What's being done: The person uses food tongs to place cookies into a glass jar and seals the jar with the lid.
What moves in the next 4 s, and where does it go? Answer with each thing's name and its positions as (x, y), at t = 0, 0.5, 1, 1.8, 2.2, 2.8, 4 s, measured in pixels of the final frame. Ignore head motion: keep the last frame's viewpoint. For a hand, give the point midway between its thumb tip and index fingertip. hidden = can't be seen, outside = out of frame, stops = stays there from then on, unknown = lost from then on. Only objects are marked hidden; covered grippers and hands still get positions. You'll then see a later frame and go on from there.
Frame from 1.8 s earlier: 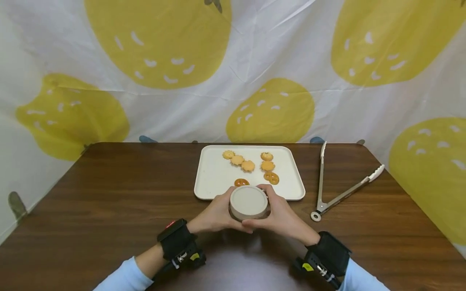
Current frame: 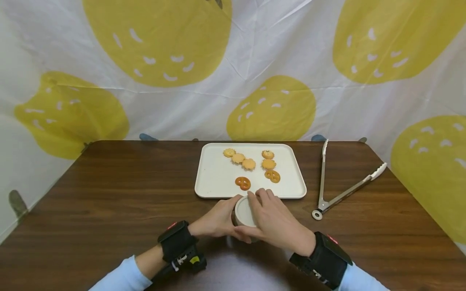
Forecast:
round beige jar lid: (252, 212) (252, 212) (252, 213) (292, 219) (335, 224) (347, 227) (348, 227)
right hand: (238, 206) (237, 206) (239, 206) (279, 212) (319, 217) (325, 208) (321, 176)

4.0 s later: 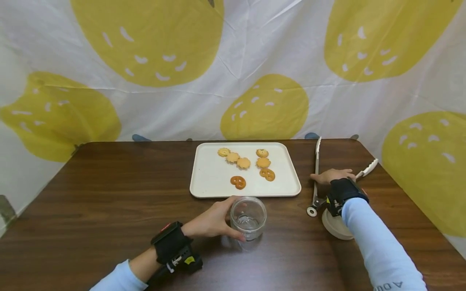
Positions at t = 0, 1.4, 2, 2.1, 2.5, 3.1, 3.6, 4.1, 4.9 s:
metal tongs with white tips: (331, 180) (331, 160) (321, 160) (321, 161) (319, 180) (319, 187) (320, 188) (320, 205) (319, 211)
golden pretzel-shaped cookie: (267, 174) (267, 174) (267, 174) (267, 174) (267, 174) (267, 172) (265, 173) (246, 193) (244, 205)
right hand: (315, 173) (315, 169) (309, 160) (308, 165) (308, 180) (309, 187) (311, 190) (312, 205) (312, 211)

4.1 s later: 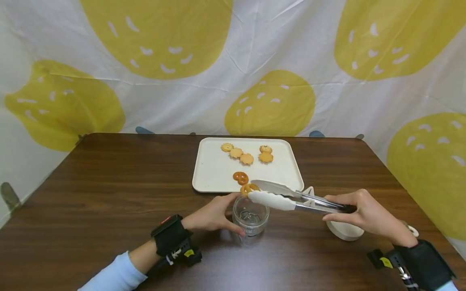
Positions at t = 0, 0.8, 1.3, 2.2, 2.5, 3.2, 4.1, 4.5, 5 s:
metal tongs with white tips: (324, 205) (323, 212) (324, 212) (326, 184) (325, 176) (315, 173) (316, 179) (322, 185) (327, 203)
golden pretzel-shaped cookie: (250, 190) (247, 202) (251, 216) stops
flower-shaped cookie: (266, 158) (266, 158) (266, 158) (266, 158) (266, 158) (266, 158) (263, 160) (263, 163) (253, 189)
right hand: (314, 204) (314, 210) (314, 211) (315, 185) (313, 177) (303, 178) (304, 179) (312, 185) (318, 202)

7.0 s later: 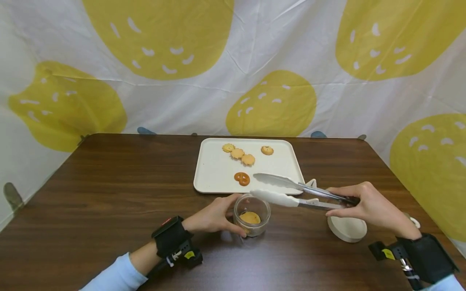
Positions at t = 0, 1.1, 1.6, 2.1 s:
metal tongs with white tips: (328, 200) (314, 161) (310, 164) (309, 163)
right hand: (317, 199) (302, 162) (298, 165) (298, 163)

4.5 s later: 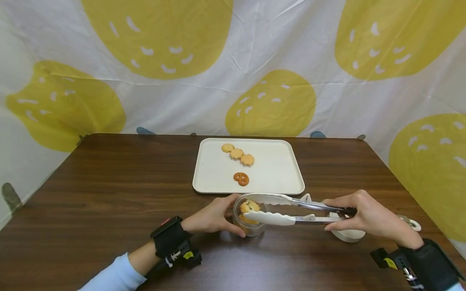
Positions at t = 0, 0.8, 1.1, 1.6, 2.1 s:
metal tongs with white tips: (323, 213) (321, 209) (317, 188) (305, 169) (293, 168)
round cookie with dark specks: (250, 208) (250, 218) stops
right hand: (314, 211) (311, 205) (308, 188) (295, 169) (286, 168)

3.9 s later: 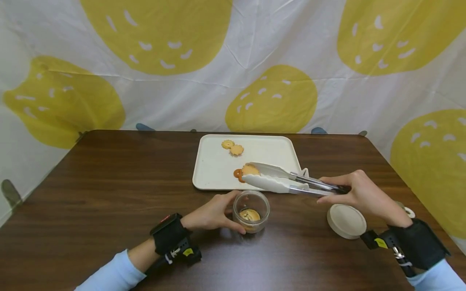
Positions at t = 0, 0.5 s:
metal tongs with white tips: (317, 188) (320, 206)
flower-shaped cookie: (250, 171) (247, 199)
right hand: (309, 188) (309, 206)

